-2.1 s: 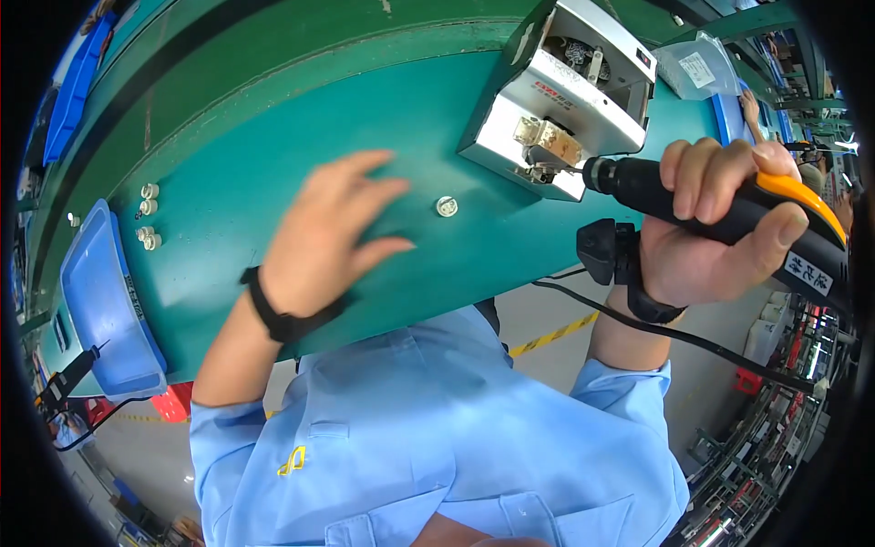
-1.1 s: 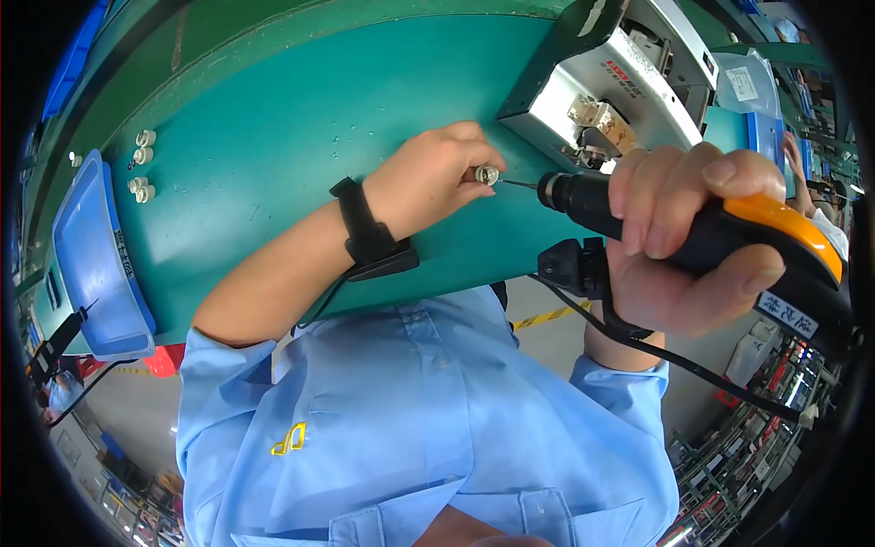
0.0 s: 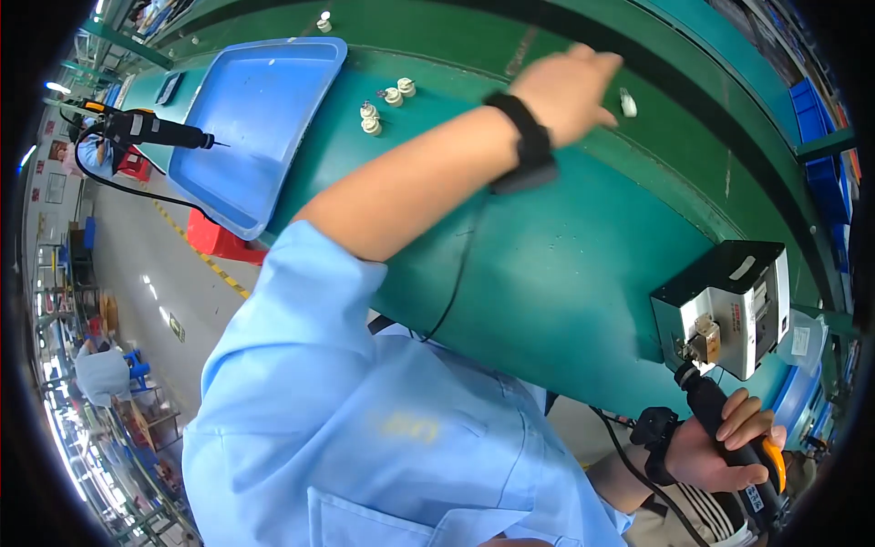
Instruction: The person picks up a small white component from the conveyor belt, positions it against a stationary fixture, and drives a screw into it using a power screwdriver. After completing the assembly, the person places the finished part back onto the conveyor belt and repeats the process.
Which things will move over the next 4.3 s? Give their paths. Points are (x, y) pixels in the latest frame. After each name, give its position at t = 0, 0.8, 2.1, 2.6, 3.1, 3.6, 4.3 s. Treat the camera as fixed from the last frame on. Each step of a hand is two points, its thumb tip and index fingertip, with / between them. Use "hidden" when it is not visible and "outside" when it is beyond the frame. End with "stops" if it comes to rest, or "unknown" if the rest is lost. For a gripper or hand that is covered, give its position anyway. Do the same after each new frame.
black and orange power screwdriver: hidden (759, 448) (722, 380) (747, 436) (769, 406) (735, 397) (719, 384)
small white cylindrical component: (406, 86) hidden (610, 323) (609, 325) (604, 318) (611, 321) (613, 324)
left hand: (602, 113)/(599, 81) (589, 316)/(605, 317) (603, 331)/(617, 322) (604, 335)/(614, 324) (600, 330)/(613, 320) (603, 331)/(619, 321) (606, 325)/(619, 319)

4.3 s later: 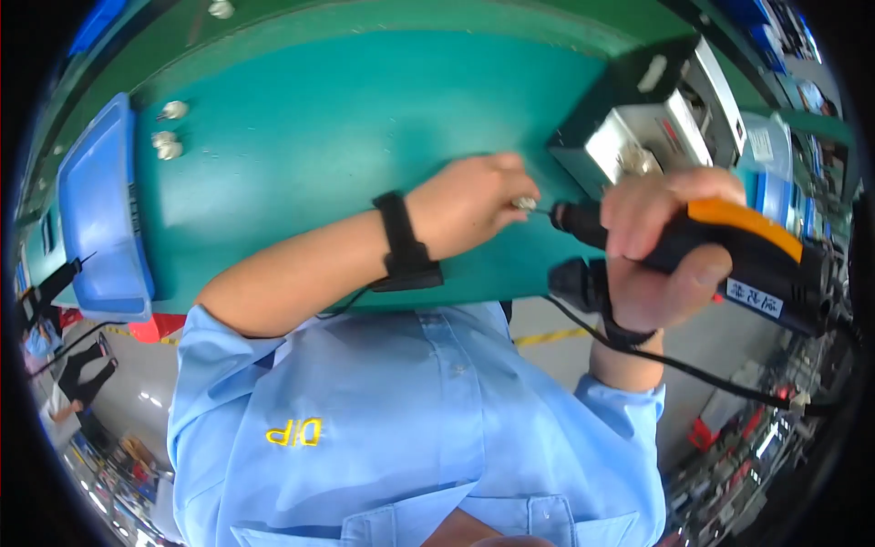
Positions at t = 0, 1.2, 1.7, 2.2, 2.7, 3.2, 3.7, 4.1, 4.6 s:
black and orange power screwdriver: (690, 249) (764, 313) (751, 321) (764, 292) (771, 211) (732, 245) (718, 228) (783, 297) (780, 245)
small white cylindrical component: (220, 8) (220, 8) (588, 185) (513, 193) (531, 182) (540, 192) (543, 196) (539, 193) (533, 197)
left hand: (517, 208)/(529, 195) (513, 137)/(527, 88) (550, 225)/(561, 184) (497, 199)/(515, 181) (514, 192)/(523, 178) (526, 207)/(537, 189) (534, 213)/(545, 196) (525, 207)/(536, 190) (522, 206)/(535, 190)
right hand: (737, 292)/(692, 191) (805, 395)/(818, 285) (788, 407)/(804, 310) (807, 369)/(813, 261) (842, 251)/(803, 172) (798, 325)/(758, 193) (768, 230)/(693, 146) (832, 389)/(845, 269) (837, 286)/(812, 209)

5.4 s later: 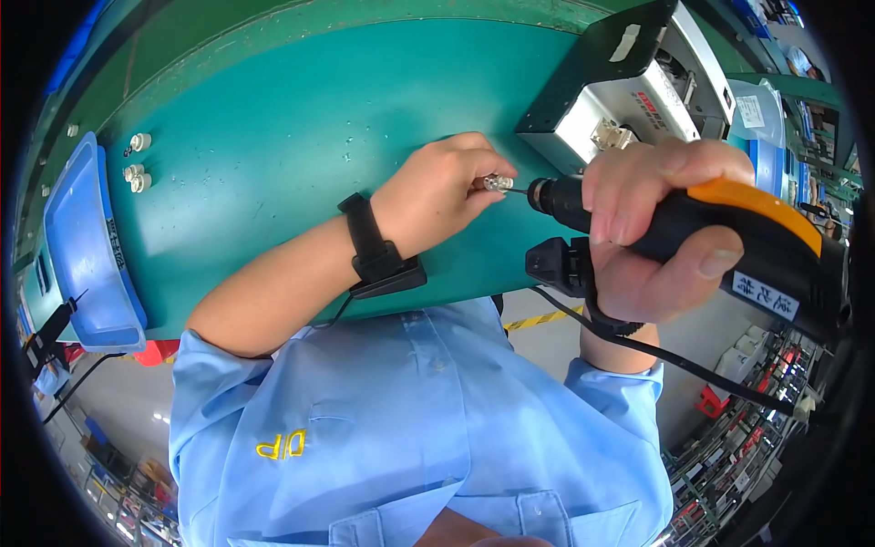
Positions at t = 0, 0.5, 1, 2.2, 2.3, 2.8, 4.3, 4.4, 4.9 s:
black and orange power screwdriver: (684, 232) (736, 316) (729, 294) (730, 241) (714, 273) (685, 267) (763, 192) (763, 185) (765, 206)
small white cylindrical component: (498, 182) (499, 122) outside hidden hidden hidden hidden hidden hidden
small white cylindrical component: (139, 141) (139, 141) hidden (492, 192) stops
left hand: (497, 195)/(512, 174) (491, 130)/(493, 115) (165, 124)/(151, 91) (484, 201)/(491, 181) (489, 201)/(499, 180) (494, 207)/(506, 185) (488, 199)/(497, 180) stops
right hand: (759, 259)/(668, 145) (784, 431)/(813, 305) (788, 369)/(792, 267) (816, 292)/(778, 193) (800, 350)/(768, 222) (753, 303)/(657, 144) (845, 216)/(803, 135) (847, 205)/(804, 127) (846, 251)/(804, 145)

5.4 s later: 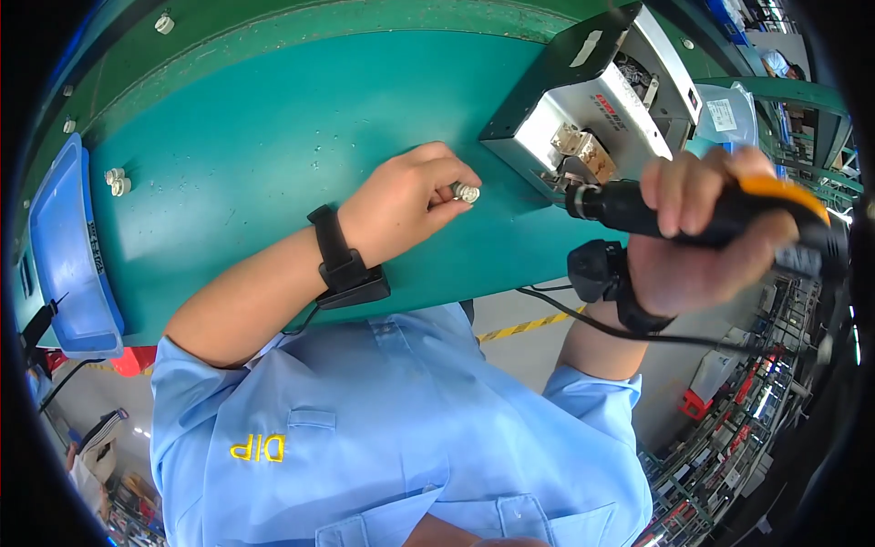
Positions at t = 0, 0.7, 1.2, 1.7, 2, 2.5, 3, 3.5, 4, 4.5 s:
black and orange power screwdriver: (704, 219) (725, 186) (658, 254) (667, 301) (665, 305) (653, 265) (632, 259) (622, 271) (713, 328) (704, 328)
small white cylindrical component: (466, 193) (463, 196) (469, 194) (475, 195) (473, 196) (471, 197) (474, 203) (474, 204) (456, 105) hidden
left hand: (462, 208)/(471, 188) (461, 210)/(471, 192) (470, 215)/(481, 192) (468, 222)/(464, 211) (481, 235)/(472, 220) (468, 213)/(476, 192) (469, 215)/(477, 196) (469, 219)/(482, 197) (461, 122)/(465, 102) outside
right hand: (799, 249)/(737, 155) (812, 229)/(761, 152) (748, 352)/(705, 203) (750, 455)/(769, 301) (745, 460)/(768, 309) (740, 358)/(699, 199) (707, 360)/(657, 204) (679, 378)/(641, 225) (765, 428)/(784, 318) (747, 377)/(746, 302)

